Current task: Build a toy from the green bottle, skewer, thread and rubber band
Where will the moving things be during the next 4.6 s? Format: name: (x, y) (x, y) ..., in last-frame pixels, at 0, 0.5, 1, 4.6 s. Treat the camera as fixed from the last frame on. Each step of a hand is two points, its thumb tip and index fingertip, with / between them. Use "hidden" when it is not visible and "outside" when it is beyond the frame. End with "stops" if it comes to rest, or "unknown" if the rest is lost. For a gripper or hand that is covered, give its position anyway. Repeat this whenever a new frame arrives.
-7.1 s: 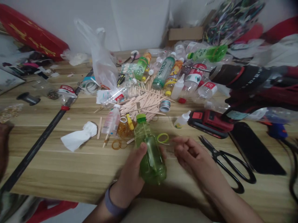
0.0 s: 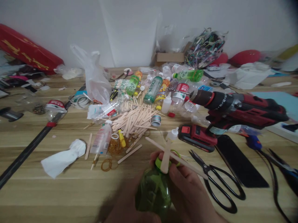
green bottle toy with wooden propeller: (155, 189) (155, 189) (154, 187) (155, 195)
black scissors: (214, 178) (214, 178) (214, 178) (231, 220)
left hand: (167, 195)/(170, 170) (169, 214)/(167, 169) outside/(159, 158) (155, 212)/(156, 172)
right hand: (170, 163)/(160, 156) (168, 163)/(159, 156) (166, 162)/(159, 154) (218, 187)/(194, 181)

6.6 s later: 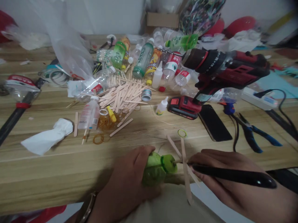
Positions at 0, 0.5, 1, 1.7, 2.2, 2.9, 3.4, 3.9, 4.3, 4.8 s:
green bottle toy with wooden propeller: (155, 168) (158, 173) (153, 165) (151, 162) (152, 163) (154, 165) (153, 163) (150, 161) (150, 158) (150, 157)
black scissors: (223, 174) (227, 176) (203, 183) (212, 175) (213, 174) (206, 174) (201, 170) (215, 160) (198, 141) (200, 145)
left hand: (157, 185)/(155, 150) (155, 187)/(158, 154) (159, 189)/(157, 152) (164, 195)/(158, 148) (164, 192)/(160, 149) (164, 192)/(160, 152) (165, 192)/(162, 149) (163, 188)/(158, 147) (164, 180)/(156, 143) (162, 177)/(156, 144)
right hand: (199, 165)/(193, 176) (197, 171)/(191, 180) (191, 161)/(176, 160) (188, 154)/(174, 152) (196, 153)/(180, 154) (188, 154)/(177, 155) (183, 154)/(168, 149) (178, 147)/(172, 152) (178, 140)/(172, 146) (176, 137)/(173, 143)

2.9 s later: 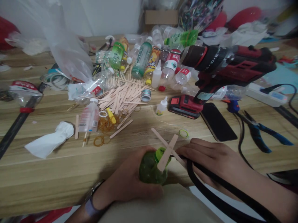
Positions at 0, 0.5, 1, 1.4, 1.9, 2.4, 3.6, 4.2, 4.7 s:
green bottle toy with wooden propeller: (154, 167) (152, 165) (150, 164) (150, 160) (149, 160) (153, 163) (153, 164) (153, 161) (153, 161)
black scissors: (207, 178) (202, 174) (217, 163) (199, 143) (200, 147) (190, 147) (205, 150) (203, 144) (198, 145)
left hand: (164, 196)/(160, 154) (165, 196)/(162, 151) (163, 192)/(157, 149) (163, 184)/(155, 145) (161, 181)/(156, 145) (163, 184)/(164, 158) (161, 192)/(161, 155) (163, 191)/(160, 151) (163, 187)/(160, 146)
right hand: (188, 156)/(176, 158) (183, 156)/(168, 151) (177, 150)/(172, 154) (177, 142)/(172, 148) (175, 139)/(173, 144) (182, 142)/(182, 153) (176, 147)/(177, 159) (181, 144)/(176, 157) (182, 144)/(175, 156)

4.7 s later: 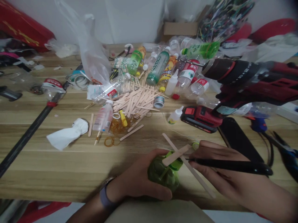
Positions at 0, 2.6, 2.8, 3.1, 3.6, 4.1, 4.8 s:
green bottle toy with wooden propeller: (164, 172) (150, 162) (149, 160) (150, 161) (145, 161) (143, 171) (142, 173)
black scissors: (221, 165) hidden (184, 160) (185, 162) (196, 161) (179, 130) (197, 126)
left hand: (175, 205)/(172, 157) (155, 150)/(150, 138) (154, 151)/(151, 138) (154, 153)/(149, 140) (150, 145)/(144, 126) (165, 166)/(167, 145) (160, 166)/(165, 140)

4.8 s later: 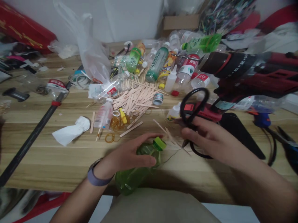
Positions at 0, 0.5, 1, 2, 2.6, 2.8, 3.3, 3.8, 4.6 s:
green bottle toy with wooden propeller: (139, 166) (142, 156) (148, 156) (151, 162) (153, 163) (152, 161) (148, 158) (150, 162) (148, 163)
black scissors: (192, 121) (186, 168) (178, 166) (178, 170) (175, 173) (172, 170) (170, 173) (172, 179) (167, 179)
left hand: (156, 159)/(162, 136) (151, 156)/(152, 136) (147, 165)/(156, 141) (149, 169)/(156, 151) (155, 171)/(161, 159) (156, 168)/(158, 150) (155, 155)/(156, 152) (158, 161)/(155, 158) (159, 160)/(154, 156)
right hand: (178, 130)/(179, 134) (192, 152)/(176, 145) (191, 158)/(174, 147) (193, 160)/(175, 151) (187, 160)/(171, 153) (181, 159)/(169, 152) (178, 165)/(165, 154) (184, 170)/(165, 160) (181, 170)/(162, 158)

